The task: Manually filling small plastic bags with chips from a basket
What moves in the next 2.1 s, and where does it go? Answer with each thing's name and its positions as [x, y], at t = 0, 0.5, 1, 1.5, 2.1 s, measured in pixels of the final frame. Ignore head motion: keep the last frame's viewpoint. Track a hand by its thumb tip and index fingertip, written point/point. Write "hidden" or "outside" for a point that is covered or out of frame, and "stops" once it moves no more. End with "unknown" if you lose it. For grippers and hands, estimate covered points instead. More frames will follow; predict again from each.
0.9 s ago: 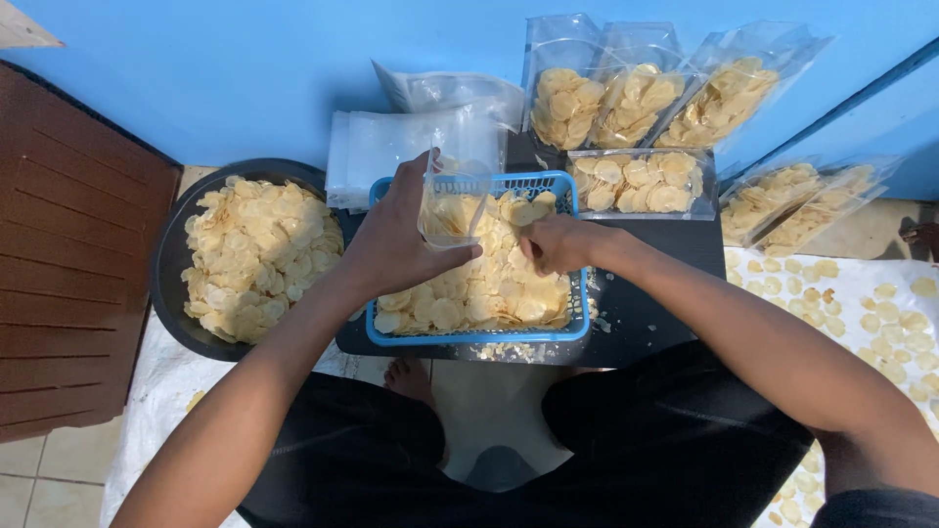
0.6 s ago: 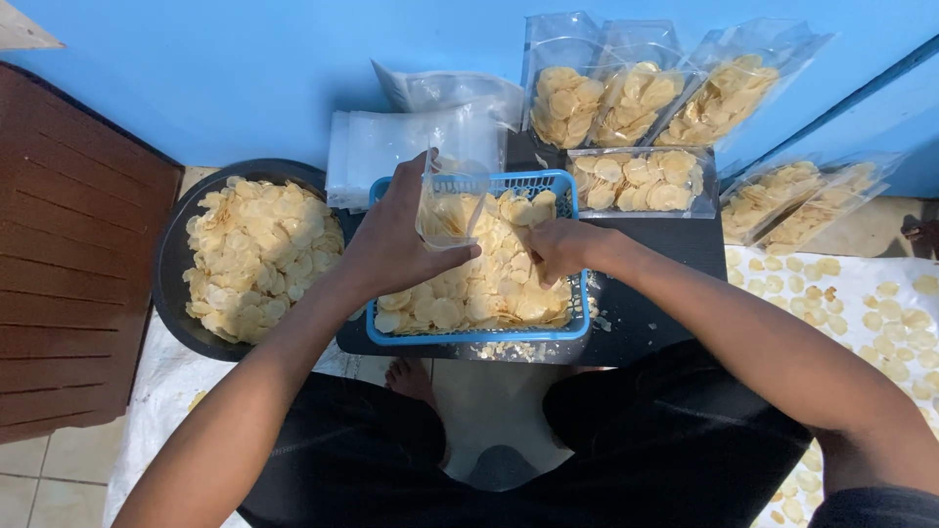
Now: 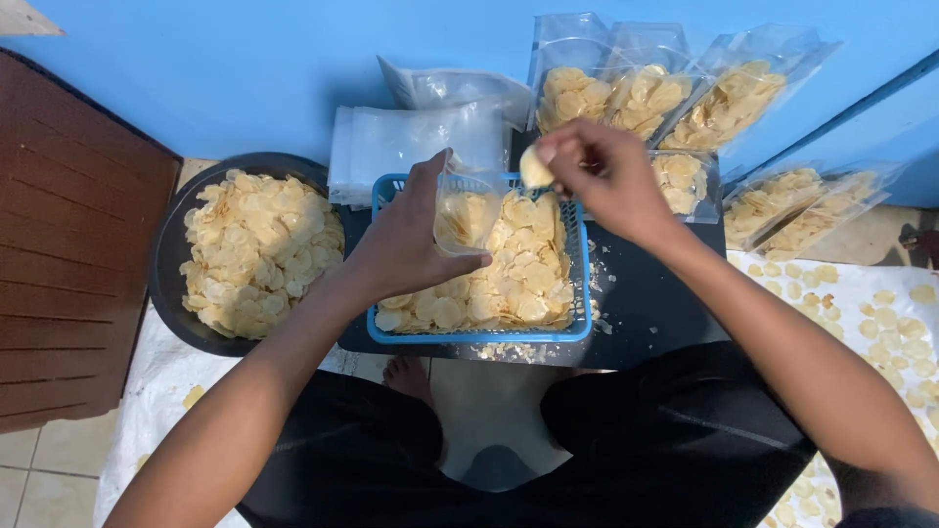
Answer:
small clear plastic bag partly filled with chips: [467, 210] [468, 213] [465, 210] [464, 211] [479, 225]
left hand: [486, 259]/[450, 152] [490, 254]/[453, 149] [488, 251]/[451, 146] [487, 258]/[450, 150] [496, 278]/[470, 162]
right hand: [549, 155]/[538, 148] [539, 155]/[522, 144] [537, 285]/[523, 257] [537, 227]/[544, 228] [498, 211]/[515, 189]

